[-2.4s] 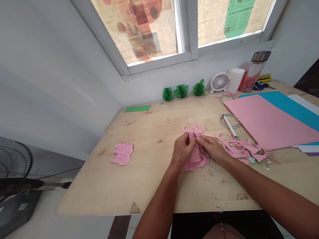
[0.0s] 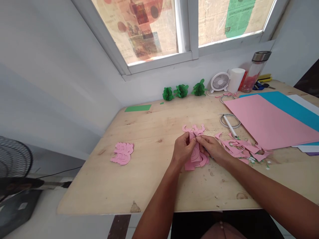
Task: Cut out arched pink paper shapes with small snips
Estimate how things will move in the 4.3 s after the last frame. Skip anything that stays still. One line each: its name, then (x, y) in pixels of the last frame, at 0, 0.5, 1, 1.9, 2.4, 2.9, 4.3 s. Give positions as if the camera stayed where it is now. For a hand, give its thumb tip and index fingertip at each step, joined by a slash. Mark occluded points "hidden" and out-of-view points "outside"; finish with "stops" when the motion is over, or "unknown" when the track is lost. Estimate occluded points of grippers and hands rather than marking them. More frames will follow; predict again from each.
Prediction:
pink paper piece with drawn arches: (196, 152) (196, 152) (196, 152) (194, 151) (193, 150) (191, 144) (190, 144)
small dark snips: (196, 136) (196, 136) (196, 136) (196, 135) (197, 136) (205, 146) (200, 144)
left hand: (196, 139)/(194, 144) (196, 139)/(194, 143) (197, 139)/(194, 144) (196, 137)/(194, 141) (196, 136)/(194, 139) (194, 134)/(191, 139) (192, 133)/(190, 139)

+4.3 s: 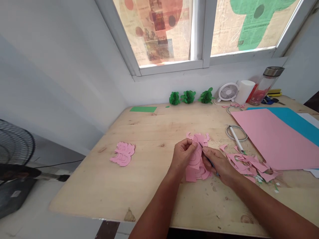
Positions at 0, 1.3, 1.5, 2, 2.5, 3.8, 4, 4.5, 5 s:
pink paper piece with drawn arches: (196, 155) (196, 156) (195, 156) (195, 156) (196, 157) (196, 159) (195, 159) (196, 160) (202, 161)

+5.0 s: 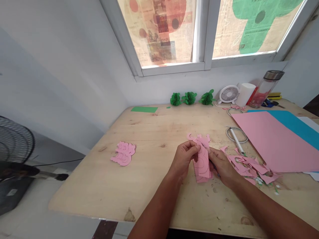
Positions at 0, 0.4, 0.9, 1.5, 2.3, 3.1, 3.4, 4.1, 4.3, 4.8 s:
pink paper piece with drawn arches: (203, 161) (205, 162) (206, 162) (207, 162) (203, 161) (199, 164) (197, 163) (196, 165) (195, 166) (192, 168)
small dark snips: (211, 161) (212, 164) (213, 166) (213, 164) hidden (204, 151) (203, 151) (203, 150) stops

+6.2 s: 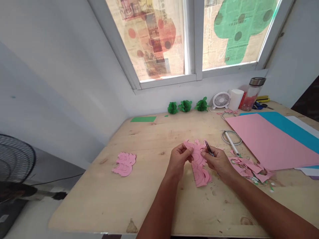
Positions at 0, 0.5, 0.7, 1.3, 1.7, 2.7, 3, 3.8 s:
pink paper piece with drawn arches: (195, 151) (191, 145) (190, 144) (187, 144) (193, 146) (192, 140) stops
small dark snips: (209, 149) (210, 157) (209, 160) (208, 158) (212, 147) (209, 157) stops
left hand: (194, 148)/(192, 151) (194, 148)/(192, 150) (192, 147)/(191, 149) (189, 146)/(188, 149) (198, 149)/(198, 152) (198, 142)/(201, 147) (200, 144)/(201, 148) (201, 145)/(203, 149)
right hand: (201, 151)/(204, 155) (207, 147)/(202, 153) stops

